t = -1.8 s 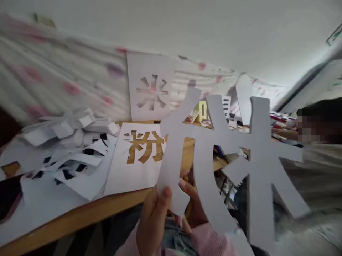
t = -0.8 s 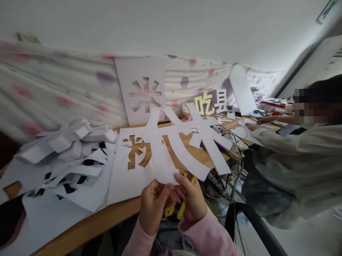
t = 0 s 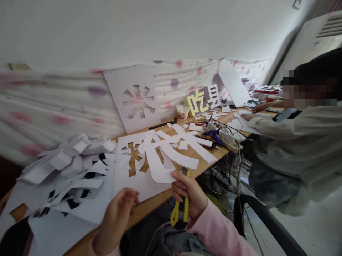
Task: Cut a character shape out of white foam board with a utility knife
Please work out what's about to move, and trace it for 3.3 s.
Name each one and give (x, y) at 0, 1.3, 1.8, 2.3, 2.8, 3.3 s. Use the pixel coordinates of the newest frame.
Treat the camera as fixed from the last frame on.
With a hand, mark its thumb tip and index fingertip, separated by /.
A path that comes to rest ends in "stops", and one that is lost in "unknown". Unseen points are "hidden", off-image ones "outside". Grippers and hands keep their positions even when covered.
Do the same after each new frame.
white foam 粉 character cutout: (174, 148) (123, 170) (132, 165) (136, 161) (139, 162) (127, 159)
yellow utility knife: (183, 199) (199, 189) (202, 196) (197, 192) (192, 192) (203, 181)
left hand: (137, 189)/(139, 199) (166, 206)/(168, 235) (174, 199)/(175, 226) unknown
right hand: (172, 172)/(179, 178) (197, 189)/(183, 187) (192, 177)/(192, 188) (182, 192)/(179, 190) (176, 188)/(182, 198) (189, 174)/(192, 186)

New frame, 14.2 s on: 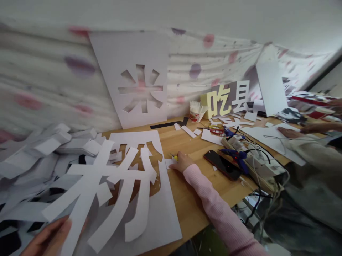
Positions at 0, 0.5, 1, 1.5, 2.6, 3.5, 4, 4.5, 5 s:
white foam 粉 character cutout: hidden hidden (156, 172) (185, 182) (181, 185) (300, 250) (206, 190) (183, 188) (183, 188)
yellow utility knife: hidden (172, 156) (172, 152) (172, 147) (225, 181) outside (257, 179) (186, 154) (181, 155)
small white foam piece: hidden hidden hidden hidden (156, 162) hidden hidden hidden (158, 169)
small white foam piece: hidden (170, 162) (196, 172) (196, 172) (196, 172) (196, 172) (184, 165) (173, 159) (177, 164)

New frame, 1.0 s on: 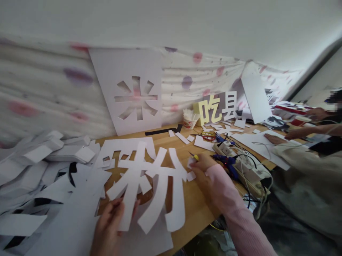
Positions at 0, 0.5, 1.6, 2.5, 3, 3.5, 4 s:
white foam 粉 character cutout: (149, 178) (177, 187) (175, 191) (285, 252) (199, 195) (176, 194) (176, 194)
yellow utility knife: (165, 158) (165, 153) (215, 185) outside (243, 182) (178, 159) (174, 160)
small white foam piece: hidden hidden (149, 169) hidden hidden hidden (152, 175)
small white foam piece: (191, 176) (191, 176) (191, 176) (191, 176) (177, 170) (165, 165) (170, 170)
left hand: (127, 199)/(124, 197) (152, 210)/(151, 203) (150, 166)/(149, 165) (178, 173)/(175, 173) (150, 157)/(146, 158) (167, 167)/(163, 161) (150, 173)/(147, 166)

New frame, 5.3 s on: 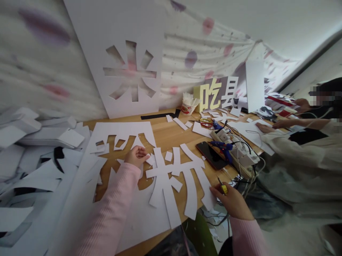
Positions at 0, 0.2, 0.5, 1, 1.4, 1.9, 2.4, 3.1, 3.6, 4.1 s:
yellow utility knife: (223, 188) (221, 188) (220, 187) (179, 152) (169, 150) (171, 152) stops
left hand: (150, 156)/(144, 151) (151, 156)/(144, 151) (151, 156)/(145, 151) (151, 156)/(146, 153) (151, 155)/(148, 153) (152, 157)/(149, 155) (150, 161)/(151, 158) (152, 164)/(147, 161) (152, 165)/(148, 161) (150, 158)/(147, 157)
right hand: (211, 187)/(215, 191) (211, 186)/(216, 192) (210, 185)/(214, 191) (177, 161)/(176, 154) (170, 163)/(167, 153) (168, 163)/(168, 156) (168, 163)/(169, 156) (168, 164)/(169, 156) (168, 163)/(171, 155) (168, 162)/(172, 153)

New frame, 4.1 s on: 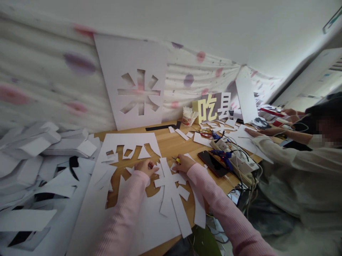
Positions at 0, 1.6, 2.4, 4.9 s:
yellow utility knife: (177, 161) (177, 162) (177, 163) (178, 140)
white foam board with 粉-shaped hole: (124, 185) (124, 185) (124, 185) (116, 178)
left hand: (157, 166)/(153, 165) (158, 166)/(155, 165) (159, 171)/(156, 169) (98, 167)/(106, 154)
right hand: (173, 170)/(176, 161) (174, 173)/(176, 163) (173, 174)/(175, 164) (174, 144)/(177, 143)

